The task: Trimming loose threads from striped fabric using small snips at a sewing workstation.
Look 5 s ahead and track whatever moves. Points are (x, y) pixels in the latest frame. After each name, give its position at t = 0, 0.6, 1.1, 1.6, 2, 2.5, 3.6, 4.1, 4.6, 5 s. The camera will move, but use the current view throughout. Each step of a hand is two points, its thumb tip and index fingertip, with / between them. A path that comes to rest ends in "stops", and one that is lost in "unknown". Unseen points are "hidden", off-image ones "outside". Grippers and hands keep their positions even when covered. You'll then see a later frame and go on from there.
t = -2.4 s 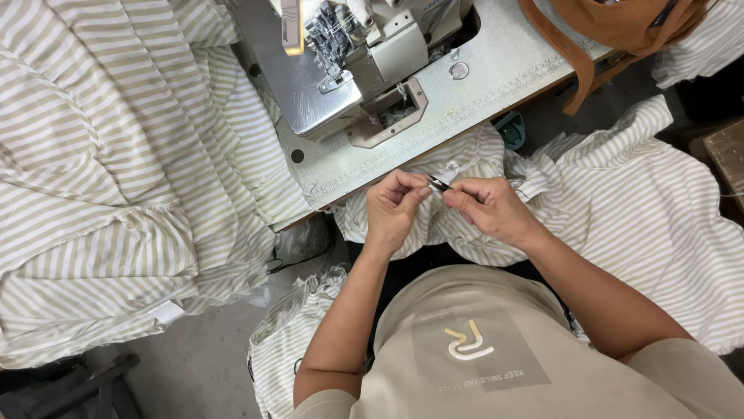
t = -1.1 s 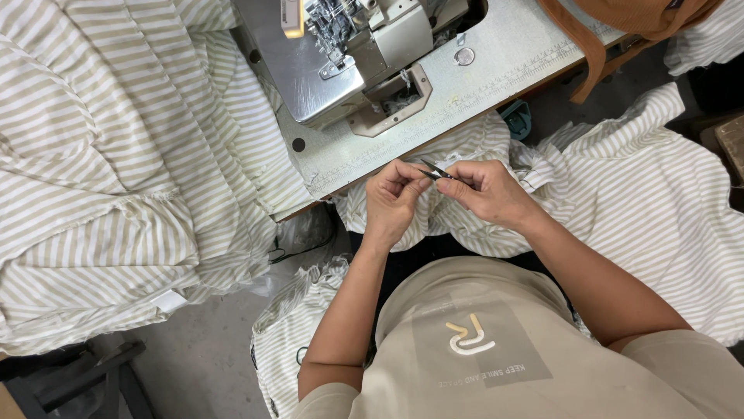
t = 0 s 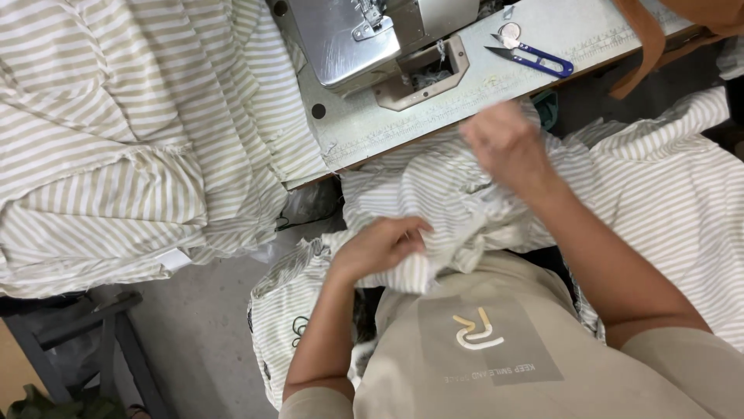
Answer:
beige and white striped garment: (448, 204) (450, 209) (438, 216) (443, 211) (431, 218) (435, 227) (409, 234) (423, 216) (415, 227) (420, 221)
left hand: (418, 247)/(430, 233) (406, 189)/(410, 174) (373, 209)/(370, 208) (400, 187)/(403, 176) (382, 238)/(379, 237) (392, 220)/(397, 214) (350, 219)/(351, 228) (353, 219)/(351, 218) (383, 187)/(376, 185) (359, 184)/(352, 194)
right hand: (466, 129)/(473, 130) (465, 217)/(472, 210) (481, 186)/(482, 181) (464, 185)/(465, 178) (405, 186)/(407, 170) (450, 208)/(439, 208) (395, 208)/(392, 218) (439, 167)/(436, 152) (400, 164)/(376, 143) (406, 158)/(387, 150)

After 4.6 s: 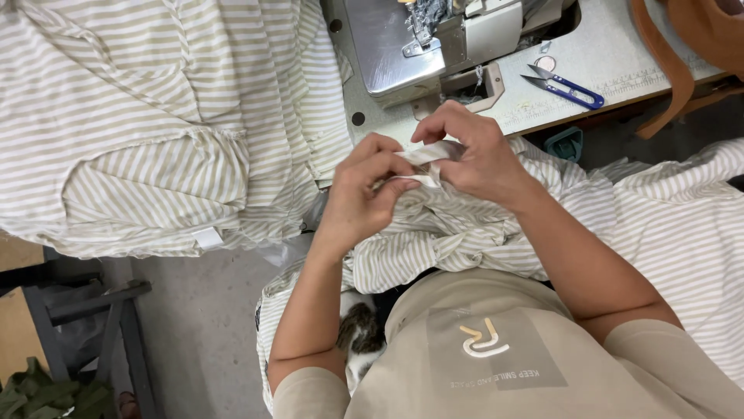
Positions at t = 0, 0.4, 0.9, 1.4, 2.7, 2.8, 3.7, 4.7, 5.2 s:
beige and white striped garment: (442, 221) (447, 216) (447, 223) (435, 215) (429, 208) (431, 210) (438, 206) (449, 196) (457, 193)
left hand: (417, 180)/(412, 176) (396, 174)/(389, 182) (422, 177)/(416, 175) (388, 151)/(383, 150) (355, 133)/(347, 134) (353, 135)/(344, 136) (281, 141)/(272, 146) (322, 137)/(309, 137) (319, 121)/(306, 125)
right hand: (432, 164)/(414, 140) (440, 158)/(422, 151) (414, 159)/(412, 141) (413, 161)/(412, 145) (424, 167)/(427, 170) (428, 169)/(429, 173) (501, 195)/(499, 200) (548, 160)/(556, 167) (545, 149)/(542, 151)

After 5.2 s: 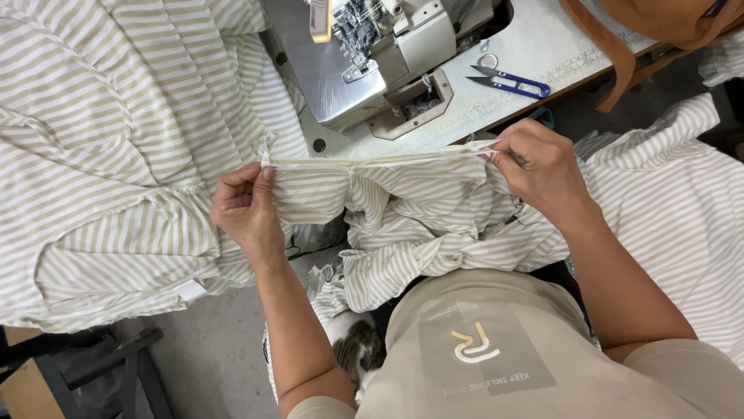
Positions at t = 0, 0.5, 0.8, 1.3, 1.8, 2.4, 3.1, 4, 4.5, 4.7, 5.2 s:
beige and white striped garment: (418, 209) (419, 207) (417, 202) (409, 217) (419, 228) (449, 212) (453, 219) (406, 202) (403, 200) (406, 204) (418, 196)
left hand: (268, 165)/(256, 171) (272, 161)/(259, 172) (285, 162)/(270, 173) (346, 158)/(333, 163) (358, 162)/(347, 164) (442, 203)/(436, 199) (442, 210)/(441, 203) (348, 155)/(343, 149) (373, 147)/(368, 138) (383, 160)/(373, 155) (382, 159)/(372, 147)
right hand: (498, 150)/(495, 153) (492, 148)/(494, 154) (492, 134)/(495, 138) (366, 177)/(363, 135) (404, 184)/(407, 179) (452, 178)/(454, 173) (470, 200)/(472, 164) (402, 144)/(391, 146) (396, 156)/(388, 158) (404, 154)/(393, 157) (460, 94)/(462, 82)

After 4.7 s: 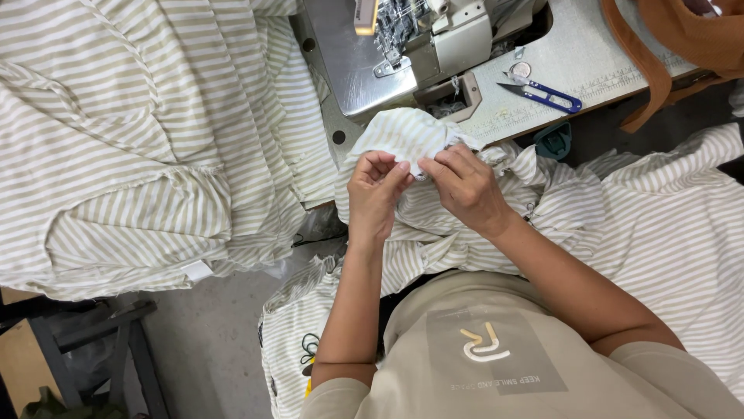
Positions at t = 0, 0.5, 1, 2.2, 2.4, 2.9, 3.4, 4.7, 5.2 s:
blue thread snips: (543, 94) (543, 94) (535, 94) (477, 168) (476, 169) (479, 171) (483, 169) (467, 166) (467, 170)
beige and white striped garment: (424, 209) (437, 202) (446, 197) (457, 213) stops
left hand: (405, 162)/(394, 156) (404, 162)/(394, 148) (431, 152)/(416, 132) (451, 161)/(438, 133) (449, 163)/(438, 135) (448, 164)/(437, 135) (448, 164)/(437, 135) (449, 170)/(437, 138) (447, 172)/(437, 139)
right hand: (431, 160)/(419, 162) (492, 104)/(496, 92) (547, 104)/(549, 110) (469, 169)/(471, 165) (467, 171)/(470, 169) (466, 174)/(473, 168) (472, 173)/(473, 171) (457, 173)/(465, 170) (459, 174)/(462, 170)

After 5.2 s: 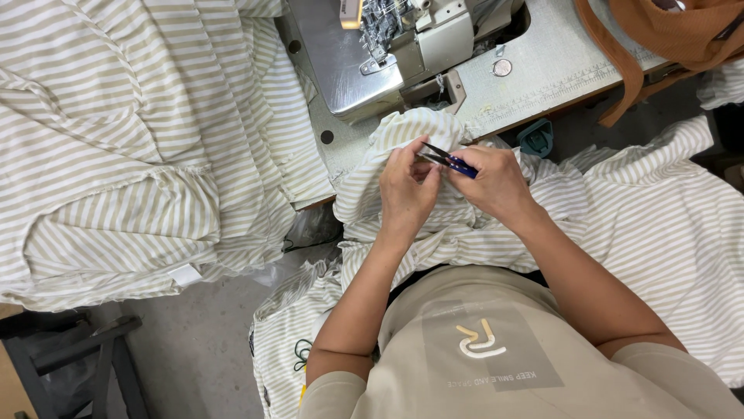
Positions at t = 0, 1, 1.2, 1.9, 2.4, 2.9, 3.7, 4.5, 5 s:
blue thread snips: (455, 163) (465, 149) (464, 147) (481, 127) (468, 176) (470, 173) (463, 174) (480, 169) (471, 162)
right hand: (447, 167)/(450, 163) (451, 166)/(452, 165) (454, 167)/(453, 166) (459, 136)/(456, 144) (457, 184)/(450, 160) (457, 179)/(451, 154) (456, 172)/(449, 151) (462, 173)/(455, 167) (456, 156)/(452, 153)

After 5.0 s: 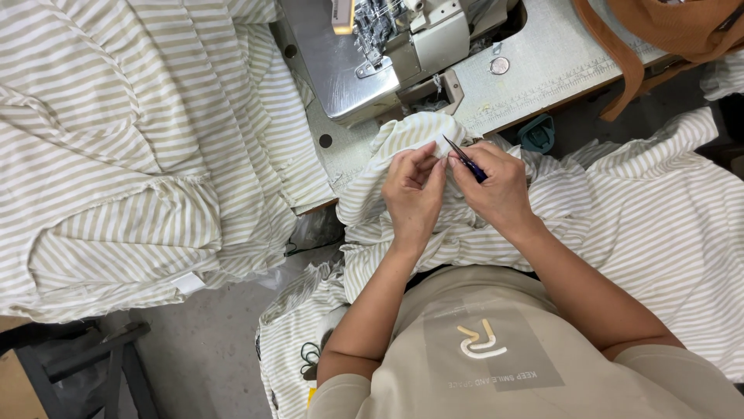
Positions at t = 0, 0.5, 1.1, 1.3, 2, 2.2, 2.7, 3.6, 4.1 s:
blue thread snips: (468, 163) (470, 157) (472, 161) (468, 157) (467, 179) (469, 175) stops
right hand: (453, 157)/(449, 154) (454, 158)/(457, 159) (448, 162)/(447, 156) (453, 152)/(454, 154) (462, 181)/(449, 170) (462, 177)/(448, 165) (462, 175)/(449, 165) (461, 168)/(450, 168) (455, 165)/(451, 188)

